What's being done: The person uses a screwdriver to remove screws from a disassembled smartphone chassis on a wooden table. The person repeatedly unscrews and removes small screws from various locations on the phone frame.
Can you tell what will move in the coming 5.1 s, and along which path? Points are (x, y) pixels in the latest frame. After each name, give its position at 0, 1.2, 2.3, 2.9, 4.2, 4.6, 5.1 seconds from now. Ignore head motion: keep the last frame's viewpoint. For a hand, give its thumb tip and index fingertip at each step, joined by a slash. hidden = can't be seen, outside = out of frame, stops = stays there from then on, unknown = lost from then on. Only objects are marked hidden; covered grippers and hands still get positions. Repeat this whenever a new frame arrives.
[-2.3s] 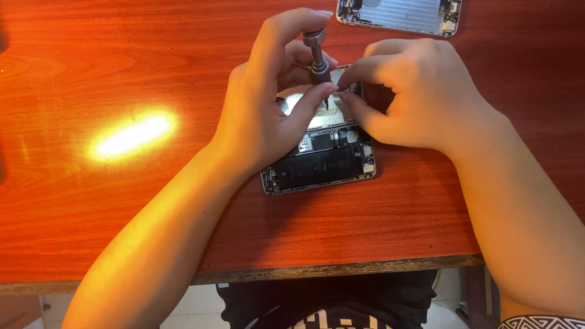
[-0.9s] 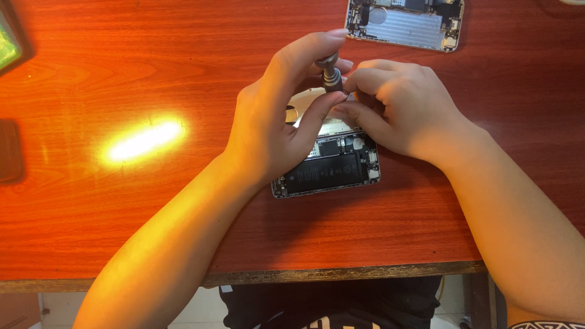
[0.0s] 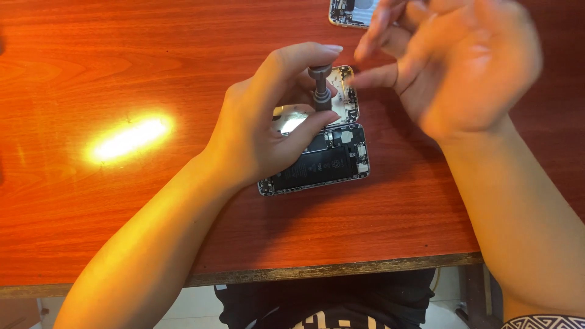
silver precision screwdriver: (322, 95) (322, 92) hidden hidden hidden hidden (284, 54)
left hand: (332, 116)/(326, 55) (334, 114)/(330, 53) (367, 124)/(365, 127) (368, 126)/(358, 131) (363, 135)/(355, 139) (350, 134)/(374, 120) (293, 75)/(278, 16)
right hand: (473, 2)/(406, 48) (402, 51)/(362, 10) (363, 128)/(398, 130) (357, 130)/(399, 130) (358, 129)/(395, 132) (359, 127)/(392, 131) (346, 128)/(385, 129)

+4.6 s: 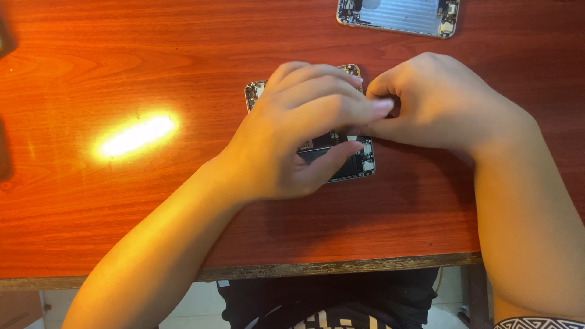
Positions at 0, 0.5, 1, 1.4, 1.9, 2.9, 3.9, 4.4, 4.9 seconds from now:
silver precision screwdriver: hidden (291, 51) (312, 70) (318, 73) (319, 75) (319, 76) (372, 130) (373, 131) hidden
left hand: (355, 130)/(379, 116) (299, 71)/(286, 12) (319, 88)/(317, 28) (328, 90)/(320, 29) (333, 92)/(323, 32) (336, 90)/(320, 32) (376, 146)/(395, 104) (374, 146)/(398, 108) (389, 138)/(399, 158)
right hand: (363, 125)/(396, 129) (350, 125)/(389, 127) (333, 117)/(335, 104) (326, 116)/(336, 116) (327, 113)/(347, 122) (357, 108)/(378, 108) (390, 125)/(418, 123) (395, 123)/(418, 123) (375, 130)/(413, 133)

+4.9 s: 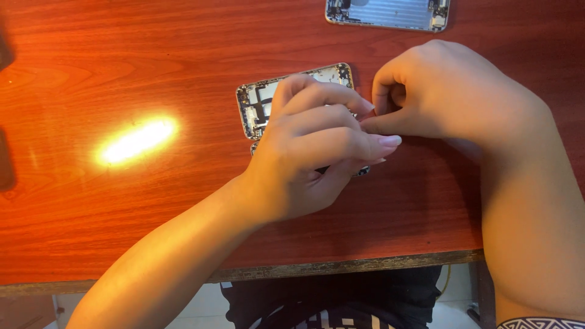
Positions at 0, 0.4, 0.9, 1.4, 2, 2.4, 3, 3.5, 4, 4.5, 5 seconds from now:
silver precision screwdriver: hidden hidden hidden (264, 38) (287, 55) (291, 58) (303, 70) (296, 66) (292, 63) (295, 65) (290, 62)
left hand: (375, 135)/(385, 155) (404, 161)/(392, 171) (365, 135)/(386, 151) (283, 57)/outside (300, 74)/(282, 9) (303, 75)/(289, 14) (313, 82)/(304, 31) (309, 78)/(291, 23) (305, 74)/(282, 17) (309, 78)/(285, 19) (306, 75)/(278, 14)
right hand: (367, 127)/(405, 129) (382, 120)/(402, 126) (383, 124)/(409, 122) (355, 127)/(398, 122) (329, 109)/(330, 94) (322, 110)/(322, 94) (313, 101)/(340, 102) (317, 103)/(328, 88) (320, 110)/(320, 92) (316, 100)/(327, 107) (320, 114)/(321, 91)

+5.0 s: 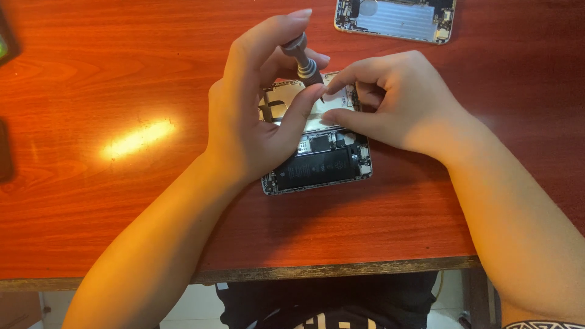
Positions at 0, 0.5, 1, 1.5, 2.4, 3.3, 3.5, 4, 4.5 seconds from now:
silver precision screwdriver: (307, 69) (352, 121) (373, 142) (378, 147) hidden hidden hidden (291, 51) (304, 56)
left hand: (320, 82)/(300, 23) (365, 138)/(362, 80) (378, 166)/(393, 111) (381, 167)/(402, 120) (392, 187)/(417, 200) (388, 170)/(411, 194) (390, 176)/(419, 196) (304, 71)/(286, 8) (311, 69)/(302, 16)
right hand: (328, 120)/(330, 97) (370, 128)/(391, 128) (386, 131)/(401, 128) (394, 132)/(395, 132) (384, 139)/(393, 130) (382, 136)/(390, 130) (378, 137)/(394, 129) (355, 128)/(386, 122) (341, 106)/(344, 99)

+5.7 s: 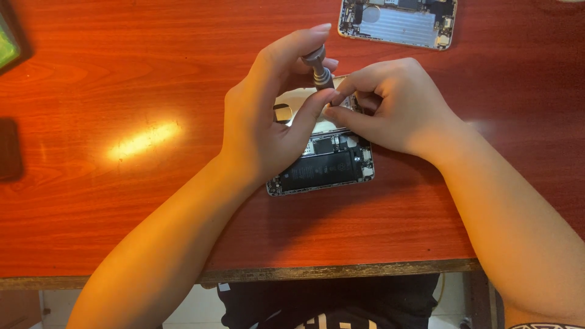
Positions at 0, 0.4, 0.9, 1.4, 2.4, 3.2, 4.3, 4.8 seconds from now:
silver precision screwdriver: (322, 77) (324, 78) (321, 77) (319, 75) (298, 78) (313, 102) (326, 136) (344, 125)
left hand: (328, 89)/(321, 36) (330, 89)/(323, 39) (328, 87)/(321, 38) (327, 86)/(317, 34) (318, 89)/(294, 33) (329, 116)/(321, 70) (346, 136)/(334, 140) (327, 131)/(373, 106)
right hand: (328, 111)/(336, 116) (328, 112)/(333, 113) (330, 119)/(333, 108) (327, 114)/(333, 109) (342, 127)/(374, 118) (346, 141)/(389, 128) (349, 135)/(387, 129) (350, 135)/(378, 127)

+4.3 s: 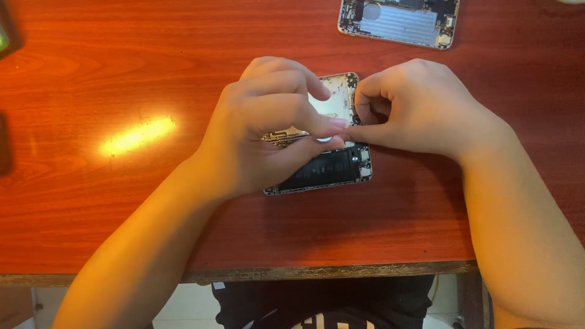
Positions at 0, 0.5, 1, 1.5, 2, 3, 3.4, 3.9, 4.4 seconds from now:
silver precision screwdriver: (324, 136) (342, 125) (306, 66) (321, 44) (321, 47) (300, 86) (307, 75) (309, 118) (302, 111)
left hand: (345, 136)/(332, 140) (325, 130)/(372, 106) (292, 61)/(287, 38) (297, 52)/(296, 31) (294, 53)/(294, 32) (299, 62)/(302, 50) (304, 84)/(295, 26) (311, 123)/(314, 86) (309, 125)/(301, 80)
right hand: (348, 135)/(385, 129) (348, 134)/(376, 127) (352, 82)/(361, 83) (387, 26)/(391, 42) (377, 36)/(380, 44) (326, 125)/(332, 118) (325, 107)/(333, 110) (337, 131)/(381, 114) (338, 140)/(380, 123)

